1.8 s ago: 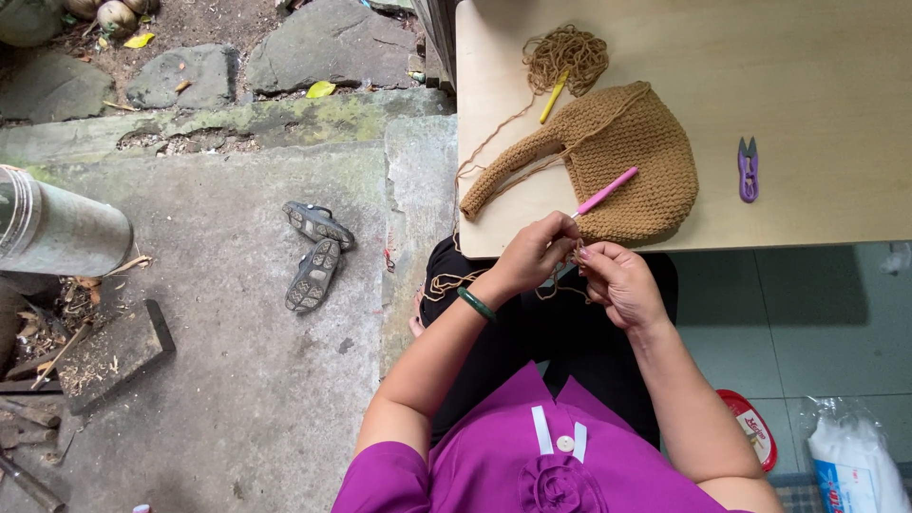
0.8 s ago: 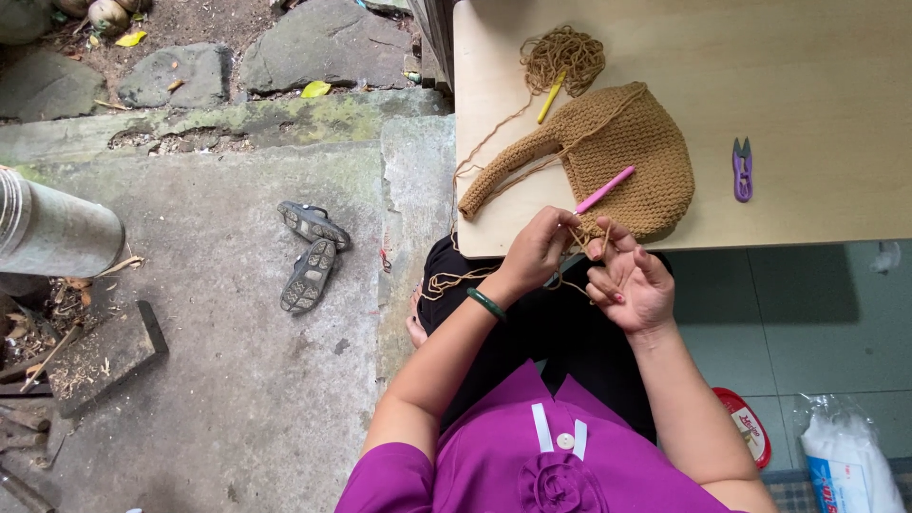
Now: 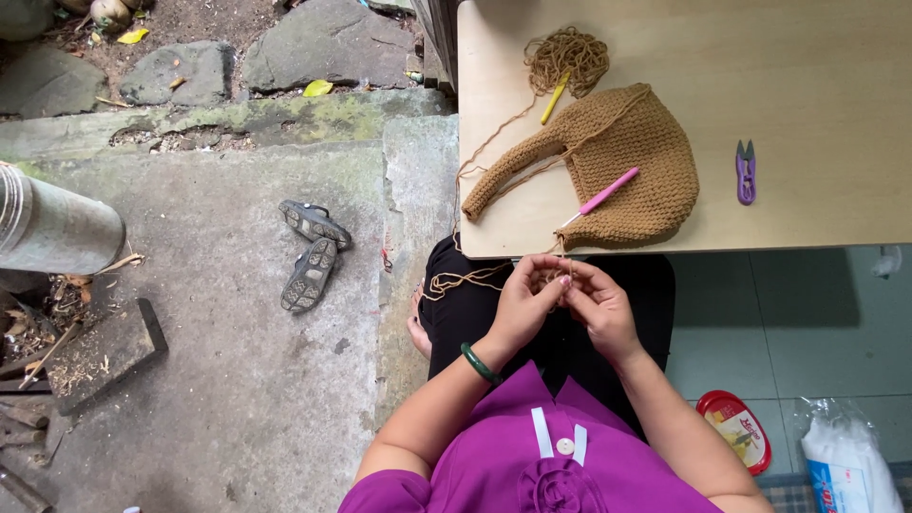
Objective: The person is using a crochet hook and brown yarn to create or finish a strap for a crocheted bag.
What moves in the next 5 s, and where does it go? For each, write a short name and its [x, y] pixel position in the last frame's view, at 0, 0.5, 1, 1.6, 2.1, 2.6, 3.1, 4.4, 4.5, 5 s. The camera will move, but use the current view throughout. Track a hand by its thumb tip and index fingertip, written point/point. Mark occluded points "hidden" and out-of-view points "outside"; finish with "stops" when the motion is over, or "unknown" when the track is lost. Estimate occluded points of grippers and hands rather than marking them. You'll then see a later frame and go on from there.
brown yarn strand: [553, 278] [543, 287] [538, 287] [548, 275] [542, 271] [539, 284] [552, 284] [483, 269] stops
left hand: [566, 280]/[562, 260] [534, 278]/[529, 251] [527, 284]/[528, 260] [541, 277]/[547, 273] [528, 271]/[537, 266] [528, 266]/[534, 262] [528, 273]/[529, 272] [410, 299]/[438, 291] [421, 302]/[447, 277] [434, 296]/[452, 260]
right hand: [561, 288]/[559, 258] [572, 295]/[566, 289] [550, 270]/[541, 265] [550, 277]/[548, 277] [557, 282]/[556, 275] [544, 311]/[545, 307] [587, 291]/[581, 299] [518, 257]/[516, 252] [520, 271]/[510, 242] [515, 247]/[516, 251]

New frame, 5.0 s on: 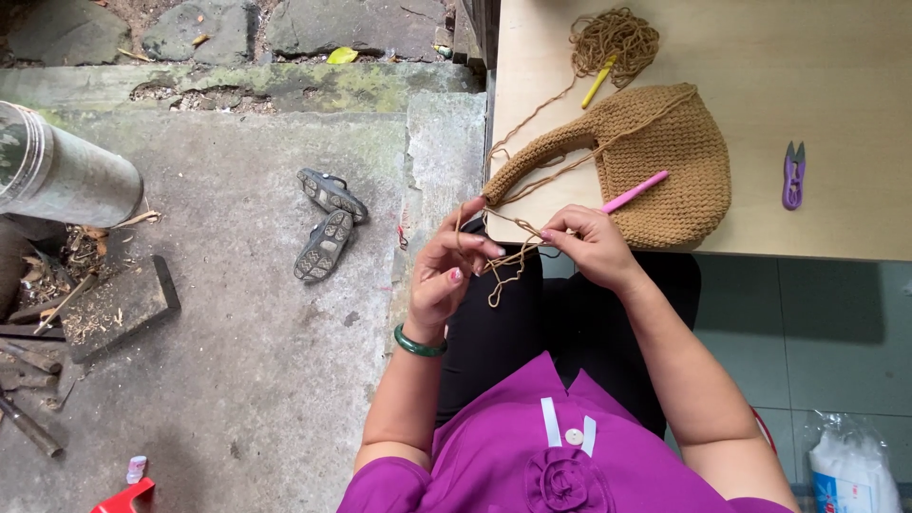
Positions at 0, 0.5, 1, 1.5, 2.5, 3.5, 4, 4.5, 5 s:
brown yarn strand: [516, 252] [528, 249] [518, 247] [538, 217] [522, 230] [535, 236] [548, 236] [565, 247] [565, 248]
left hand: [460, 276]/[481, 241] [480, 239]/[498, 237] [480, 256]/[489, 229] [543, 214]/[547, 223] [482, 212]/[488, 215] [521, 242]/[522, 225] [542, 241]/[537, 236] [564, 256]/[561, 249] [561, 254]/[562, 251]
right hand: [543, 233]/[543, 238] [582, 193]/[573, 205] [545, 203]/[544, 207] [546, 201]/[536, 207] [556, 225]/[551, 220] [553, 236]/[549, 232] [551, 234]/[556, 225] [572, 250]/[576, 246] [570, 255]/[573, 250]

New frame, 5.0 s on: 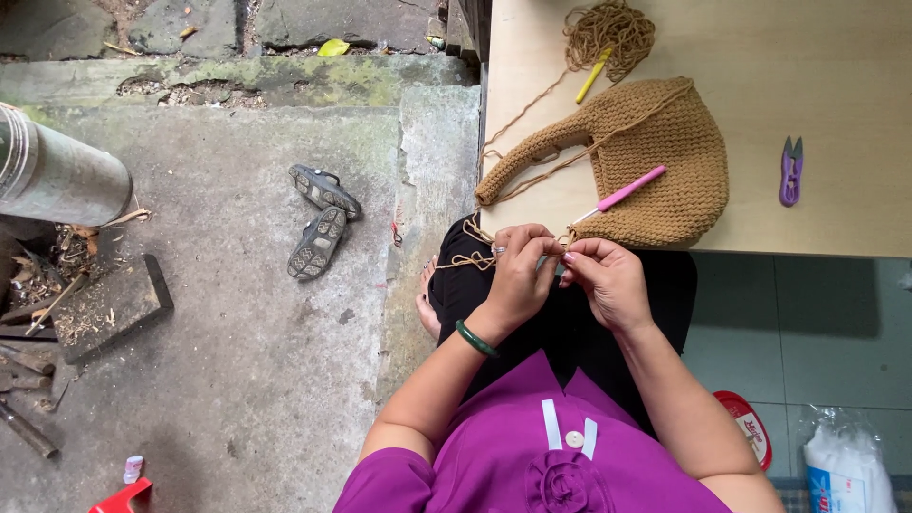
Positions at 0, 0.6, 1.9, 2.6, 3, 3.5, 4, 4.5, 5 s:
right hand: [566, 255]/[570, 249] [570, 253]/[571, 248] [587, 242]/[583, 236] [580, 246]/[577, 246] [582, 243]/[580, 244] [577, 246]/[580, 243] [575, 248]/[576, 244] [577, 249]/[578, 243] [581, 245]/[582, 241]

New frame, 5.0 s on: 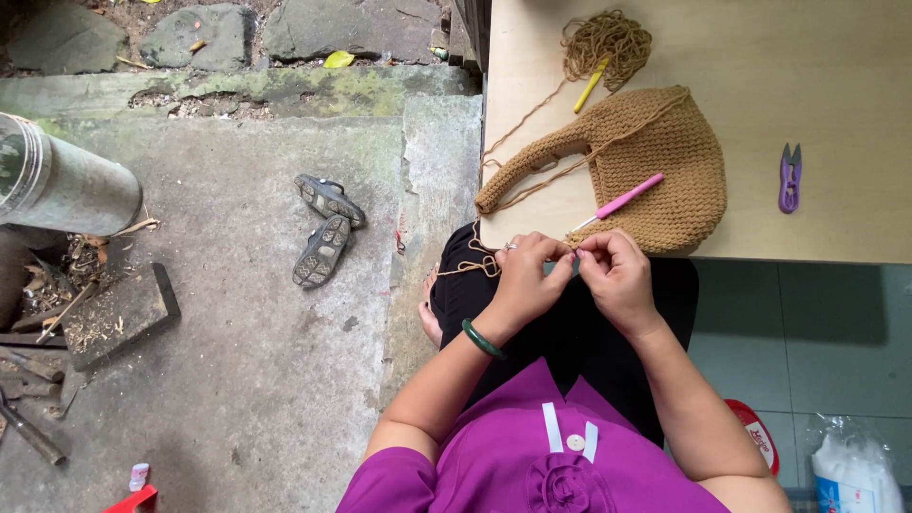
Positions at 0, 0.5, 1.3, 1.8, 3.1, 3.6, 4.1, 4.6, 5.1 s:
brown yarn strand: [573, 251] [574, 251] [583, 247] [588, 247] [587, 245] [589, 243] [588, 241] [586, 238] [565, 236]
left hand: [571, 261]/[567, 260] [570, 250]/[572, 252] [579, 248]/[577, 251] [582, 246]/[587, 245] [573, 242]/[573, 247] [574, 240]/[578, 252] [576, 239]/[574, 252] [561, 240]/[560, 236] [468, 186]/[472, 190]
right hand: [582, 252]/[583, 248] [581, 256]/[582, 251] [592, 247]/[593, 240] [593, 249]/[594, 242] [591, 246]/[592, 244] [599, 240]/[591, 242] [596, 242]/[590, 240] [612, 229]/[601, 230] [622, 231]/[610, 233]

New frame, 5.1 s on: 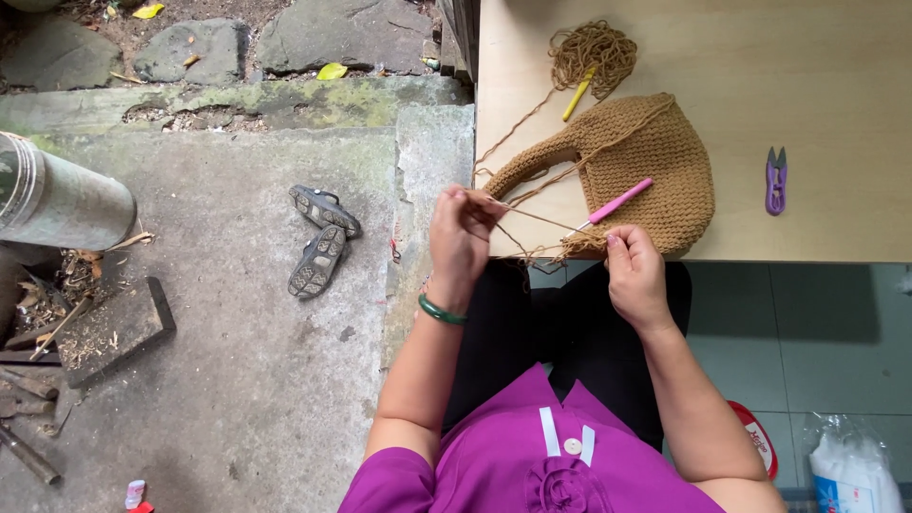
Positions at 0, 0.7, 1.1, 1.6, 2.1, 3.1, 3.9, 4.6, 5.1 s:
brown yarn strand: [559, 242] [574, 250] [581, 253] [577, 250] stops
left hand: [462, 194]/[466, 198] [561, 264]/[566, 241] [572, 258]/[574, 250] [565, 256]/[570, 243] [569, 253]/[569, 256] [570, 251]/[569, 249] [562, 254]/[559, 257] [570, 261]/[568, 260] [563, 251]/[563, 253]
right hand: [614, 235]/[604, 238] [592, 246]/[589, 249] [592, 250]/[588, 250] [595, 248]/[592, 248] [586, 252]/[587, 252] [579, 252]/[581, 247] [618, 247]/[619, 241] [581, 255]/[580, 254] [597, 253]/[595, 250]

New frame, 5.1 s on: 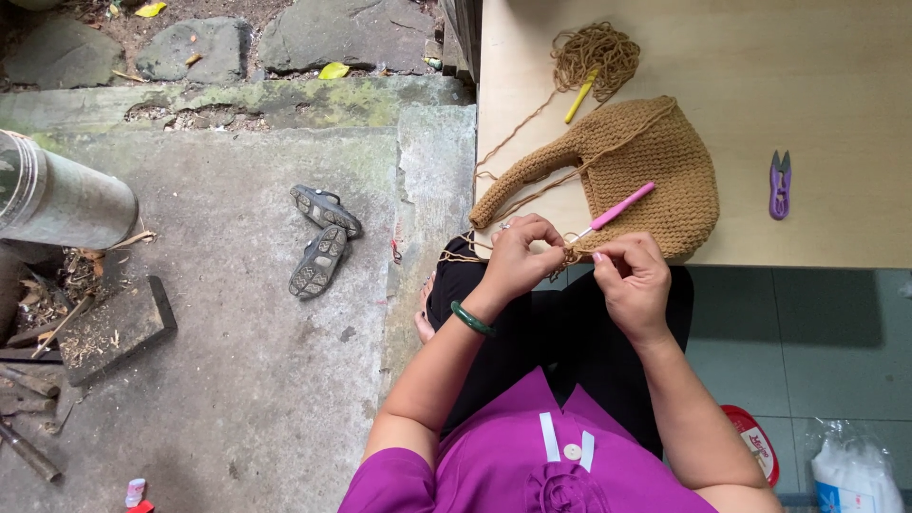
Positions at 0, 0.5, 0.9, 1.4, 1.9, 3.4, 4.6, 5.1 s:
left hand: [563, 251]/[563, 253] [552, 259]/[561, 242] [575, 265]/[573, 252] [564, 252]/[566, 253] [563, 258]/[559, 234] [566, 266]/[567, 246] [556, 241]/[556, 242] [549, 243]/[548, 245]
right hand: [597, 253]/[595, 250] [604, 249]/[602, 251] [601, 253]/[596, 251] [572, 263]/[574, 240] [582, 248]/[578, 252] [589, 244]/[582, 246] [567, 246]/[566, 243] [591, 237]/[582, 240]

